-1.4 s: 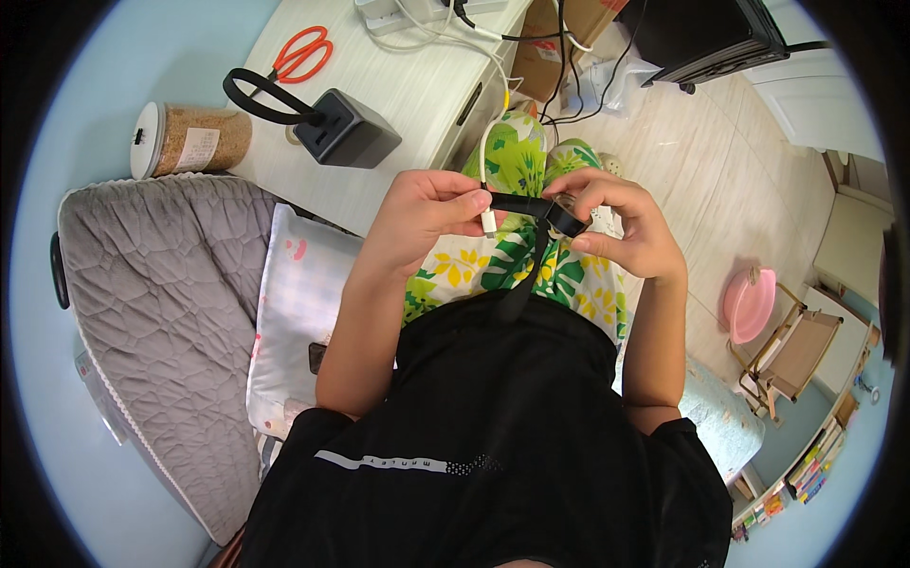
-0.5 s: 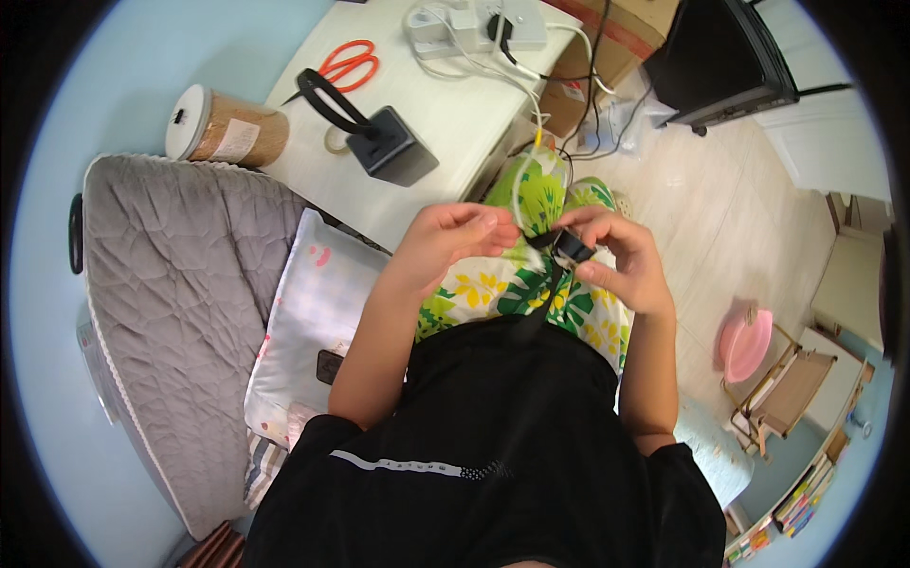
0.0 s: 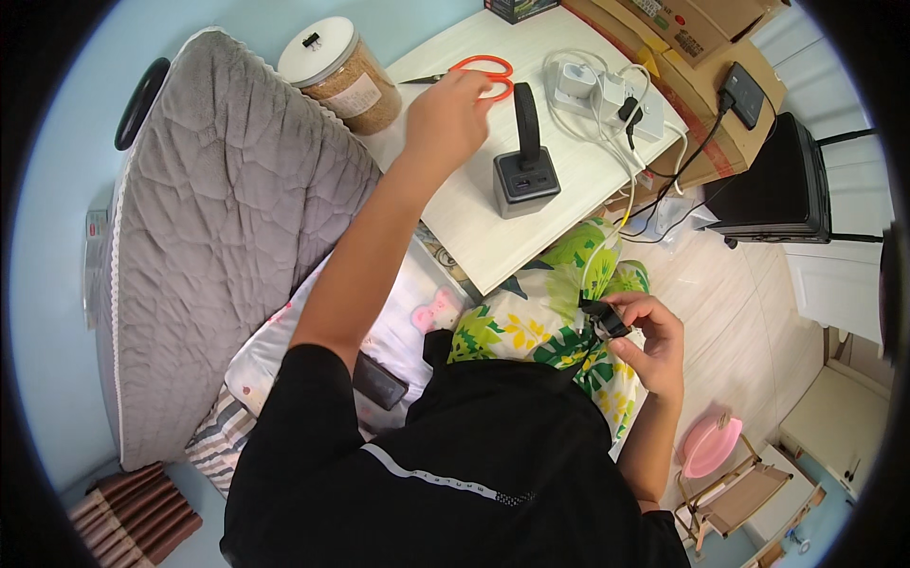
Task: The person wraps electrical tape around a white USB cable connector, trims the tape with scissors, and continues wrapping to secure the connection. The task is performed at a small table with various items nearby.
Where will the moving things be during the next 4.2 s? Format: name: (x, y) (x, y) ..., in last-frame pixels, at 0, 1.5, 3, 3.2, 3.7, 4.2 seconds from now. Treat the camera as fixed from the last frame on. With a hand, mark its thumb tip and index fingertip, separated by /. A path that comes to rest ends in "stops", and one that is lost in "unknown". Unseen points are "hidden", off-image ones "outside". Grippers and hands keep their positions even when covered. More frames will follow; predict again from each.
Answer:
red-handled scissors: (466, 75) (628, 308) (590, 364) (611, 368) (604, 375) (627, 390)
roll of black electrical tape: (611, 321) hidden (648, 307) (682, 308) (674, 336) (697, 311)
white USB cable: (587, 273) (589, 236) (609, 272) (641, 279) (626, 297) (646, 299)
left hand: (484, 102)/(481, 90) (600, 339)/(585, 319) (579, 342)/(570, 399) (595, 348)/(582, 412) (602, 373)/(576, 414) (617, 394)/(595, 423)
right hand: (610, 344)/(627, 326) (643, 313)/(603, 286) (650, 306)/(650, 292) (664, 321)/(675, 296) (663, 347)/(666, 328) (688, 325)/(710, 289)

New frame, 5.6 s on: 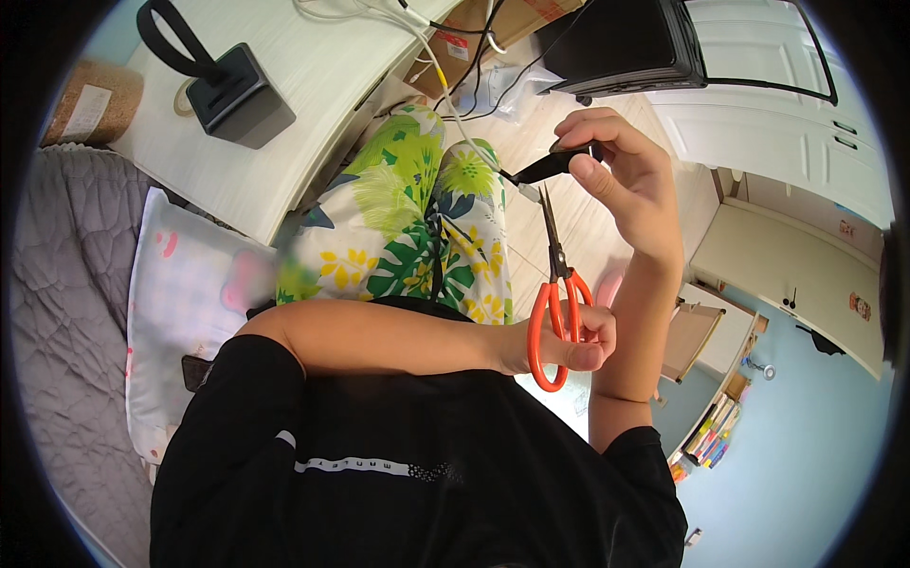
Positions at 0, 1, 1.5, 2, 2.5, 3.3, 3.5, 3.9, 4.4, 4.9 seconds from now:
red-handled scissors: (559, 298) (557, 287) (553, 274) (562, 273) (548, 280) (205, 239) (161, 157) (165, 103) (176, 106) (176, 106)
roll of black electrical tape: (577, 153) (570, 167) (570, 172) (585, 166) (566, 161) (384, 92) (313, 67) stops
white USB cable: (498, 169) (493, 177) (490, 177) (509, 163) (397, 159) (397, 159) (402, 171) (406, 180) (421, 182) (463, 170)
piece of black tape: hidden hidden hidden hidden hidden hidden hidden (416, 196) (437, 203) (465, 193)
left hand: (604, 363)/(591, 364) (599, 353)/(591, 348) (601, 329)/(587, 336) (597, 309)/(556, 336) (587, 321)/(545, 339) (234, 264)/(227, 282) (183, 184)/(178, 207) (175, 119)/(160, 136) (182, 220)/(166, 225) (438, 166)/(445, 171)
right hand: (571, 165)/(569, 144) (562, 180)/(560, 158) (562, 187)/(561, 165) (584, 178)/(582, 156) (573, 169)/(566, 152) (402, 69)/(384, 74) (365, 51)/(374, 31) (415, 204)/(426, 189) (453, 196)/(454, 192) (491, 192)/(493, 184)

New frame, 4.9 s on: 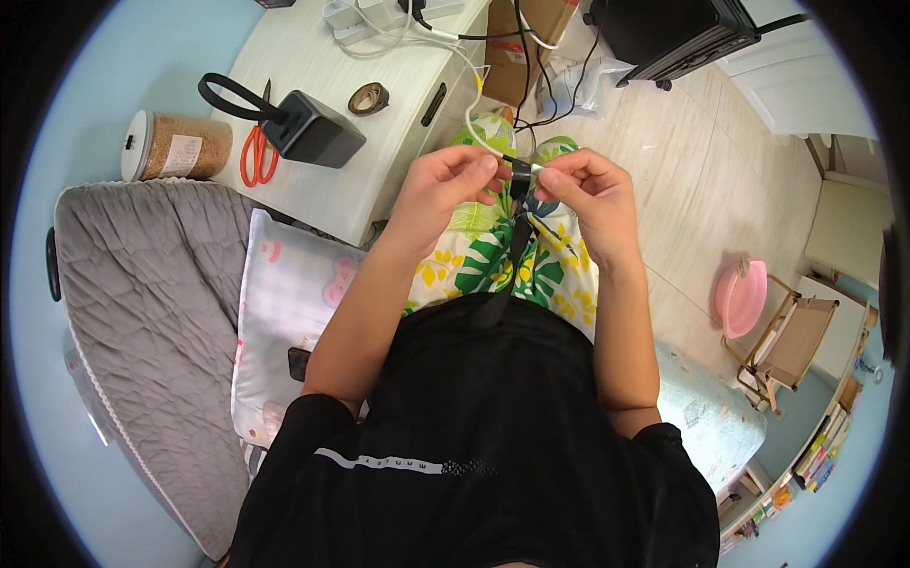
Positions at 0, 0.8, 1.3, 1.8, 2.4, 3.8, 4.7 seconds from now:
white USB cable: (505, 158) (496, 156) (500, 149) (509, 150) (503, 152) (496, 166) (486, 163)
piece of black tape: (520, 180) (516, 181) (515, 173) (522, 165) (514, 166) (510, 177) (507, 163)
left hand: (486, 159)/(500, 164) (506, 177)/(502, 170) (508, 170)/(510, 160) (516, 178)/(514, 165) (508, 180)/(500, 165) (505, 180)/(507, 170) (484, 179)/(486, 170)

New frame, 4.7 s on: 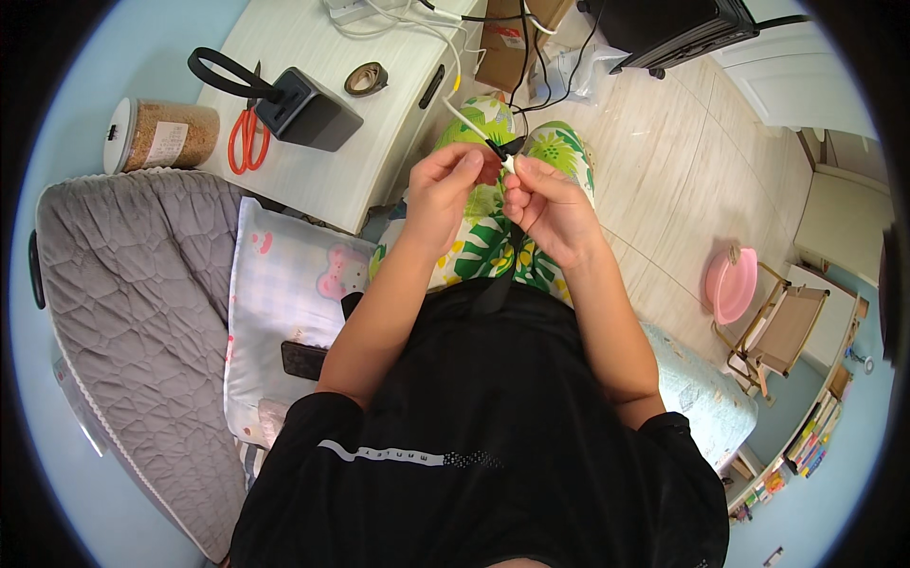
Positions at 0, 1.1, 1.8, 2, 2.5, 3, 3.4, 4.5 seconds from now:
red-handled scissors: (249, 129) (249, 129) (249, 129) (249, 129) (249, 129) (249, 129) (249, 129) (221, 278)
white USB cable: (492, 145) (496, 152) (493, 146) (492, 144) (498, 147) (510, 153) (506, 155) (450, 162)
piece of black tape: (512, 146) (511, 163) (509, 155) (510, 155) (522, 159) (536, 166) (530, 165) (469, 171)
left hand: (487, 162)/(489, 153) (508, 184)/(499, 182) (497, 174)/(500, 168) (496, 173)/(499, 164) (508, 165)/(513, 155) (517, 167)/(524, 164) (511, 167)/(517, 165) (452, 176)/(462, 169)
right hand: (525, 161)/(515, 167) (519, 151)/(522, 157) (519, 153)/(520, 157) (521, 159)/(522, 159) (535, 162)/(532, 162) (562, 155)/(542, 163) (601, 120)/(583, 150) (261, 288)/(257, 257)

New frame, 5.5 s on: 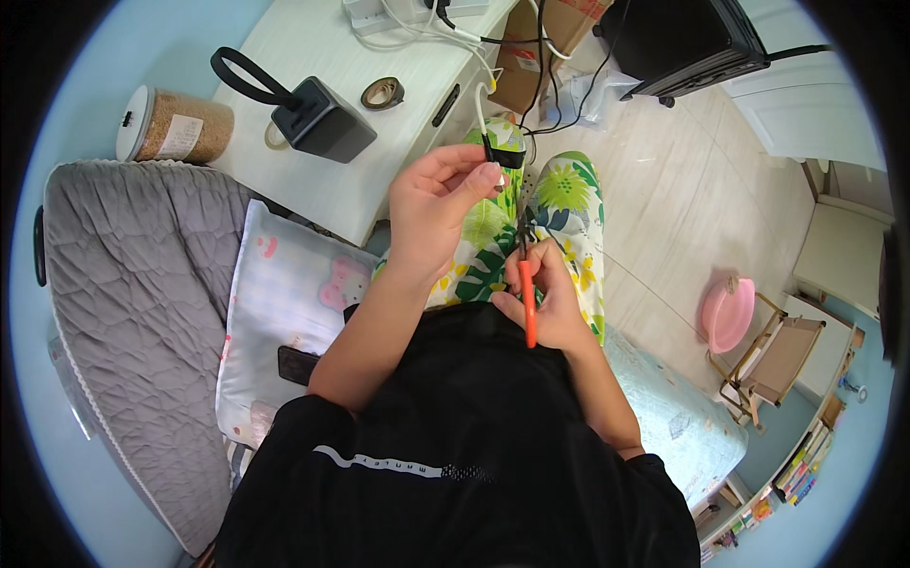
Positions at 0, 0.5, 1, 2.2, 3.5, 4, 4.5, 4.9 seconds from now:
red-handled scissors: (526, 277) (515, 256) (505, 231) (488, 237) (510, 233) (495, 172) (366, 70) (372, 69)
white USB cable: (486, 142) (482, 145) (475, 137) (456, 160) (447, 189) (437, 188) (419, 178) (424, 180)
piece of black tape: (509, 159) (504, 162) (498, 159) (477, 158) hidden (465, 151) (458, 156) (467, 159)
left hand: (488, 170)/(485, 151) (482, 173)/(478, 152) (477, 170)/(472, 153) (440, 134)/(489, 124) (450, 160)/(467, 151) (448, 156)/(459, 145) (458, 167)/(456, 149) (466, 169)/(463, 147)
right hand: (494, 305)/(531, 274) (488, 281)/(522, 253) (483, 251)/(516, 225) (470, 256)/(499, 243) (541, 231)/(500, 242) (493, 185)/(511, 175) (400, 61)/(378, 52) (470, 116)/(483, 115)

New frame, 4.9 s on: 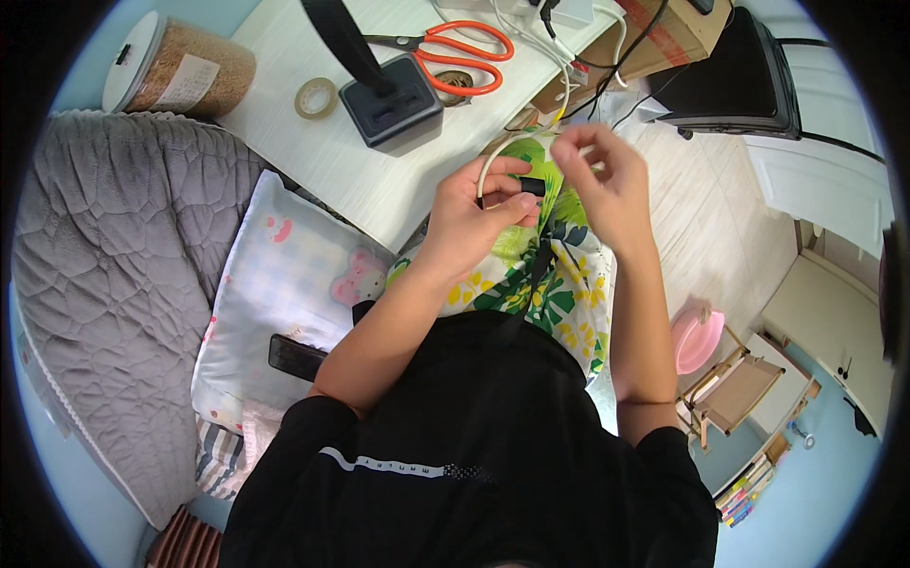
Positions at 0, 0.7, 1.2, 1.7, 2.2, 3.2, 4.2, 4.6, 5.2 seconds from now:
white USB cable: (481, 196) (512, 225) (549, 229) (556, 215) (573, 212) (569, 227) (548, 234) (553, 230) (553, 227)
piece of black tape: (532, 186) (593, 204) (594, 235) (600, 242) (606, 241) (594, 250) (564, 247) (552, 241) (554, 237)
left hand: (530, 198)/(528, 170) (524, 185)/(556, 188) (561, 186)/(585, 185) (555, 240)/(552, 226) (571, 235)/(571, 223) (579, 253)/(581, 255) (541, 252)/(548, 237) (537, 252)/(549, 241) (549, 242)/(558, 240)
right hand: (555, 147)/(564, 146) (599, 212)/(600, 203) (543, 258)/(594, 238) (569, 250)/(601, 240) (584, 255)/(596, 237) (589, 263)/(580, 235) (577, 251)/(576, 251) (565, 244)/(570, 250) (565, 237)/(571, 242)

